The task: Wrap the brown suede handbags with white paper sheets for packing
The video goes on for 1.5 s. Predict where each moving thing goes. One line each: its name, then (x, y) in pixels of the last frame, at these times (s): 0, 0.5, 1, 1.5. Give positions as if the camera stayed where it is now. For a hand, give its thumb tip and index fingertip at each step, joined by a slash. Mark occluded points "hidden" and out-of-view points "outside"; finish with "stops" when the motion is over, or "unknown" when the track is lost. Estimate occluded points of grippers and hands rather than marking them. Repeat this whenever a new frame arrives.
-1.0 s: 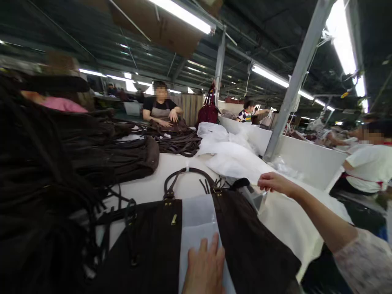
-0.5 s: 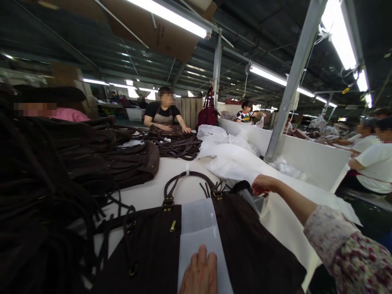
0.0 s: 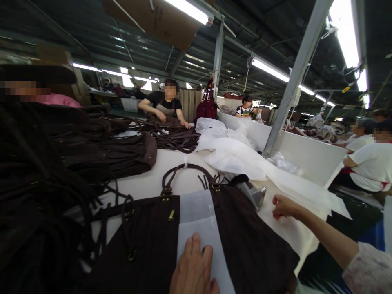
small piece of clear tape: (273, 208) (192, 226) (189, 225) (192, 223)
left hand: (213, 285)/(211, 254) (225, 293)/(215, 256) stops
right hand: (274, 212)/(276, 201) (195, 226)/(201, 215) (189, 226)/(197, 220) (193, 219)/(193, 212)

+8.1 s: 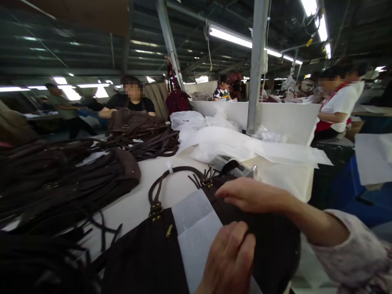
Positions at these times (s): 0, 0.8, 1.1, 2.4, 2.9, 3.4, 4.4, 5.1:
brown suede handbag with white paper band: (202, 241) (207, 235) (208, 229) (209, 220) (207, 224) (205, 227) (205, 230) (204, 233)
left hand: (243, 253)/(253, 243) (257, 261)/(265, 249) (257, 252)/(268, 230) (244, 228)/(254, 215) (245, 230)/(250, 208) (262, 248)/(274, 222) (263, 264)/(292, 244) (258, 261)/(292, 244)
right hand: (225, 203)/(217, 203) (270, 215)/(262, 207) (267, 217)/(269, 213) (263, 201)/(255, 202) unknown

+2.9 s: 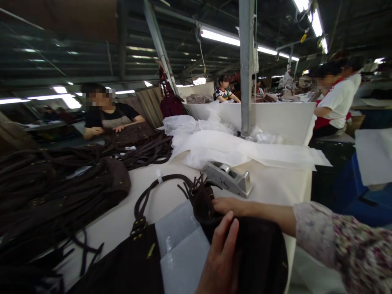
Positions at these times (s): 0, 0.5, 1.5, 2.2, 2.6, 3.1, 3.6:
brown suede handbag with white paper band: (187, 249) (187, 251) (187, 255) (185, 259) (187, 260) stops
left hand: (232, 252)/(236, 228) (252, 271)/(265, 240) (252, 293)/(284, 267) (247, 289)/(283, 268) outside/(283, 275) outside/(282, 275) (250, 291)/(278, 268)

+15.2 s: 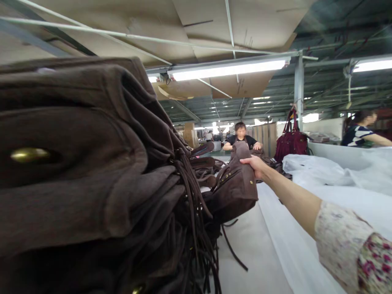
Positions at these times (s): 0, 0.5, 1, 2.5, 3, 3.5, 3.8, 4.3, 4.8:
brown suede handbag: (232, 186) outside hidden outside outside outside outside outside (302, 272)
right hand: (240, 161)/(240, 156) outside unknown

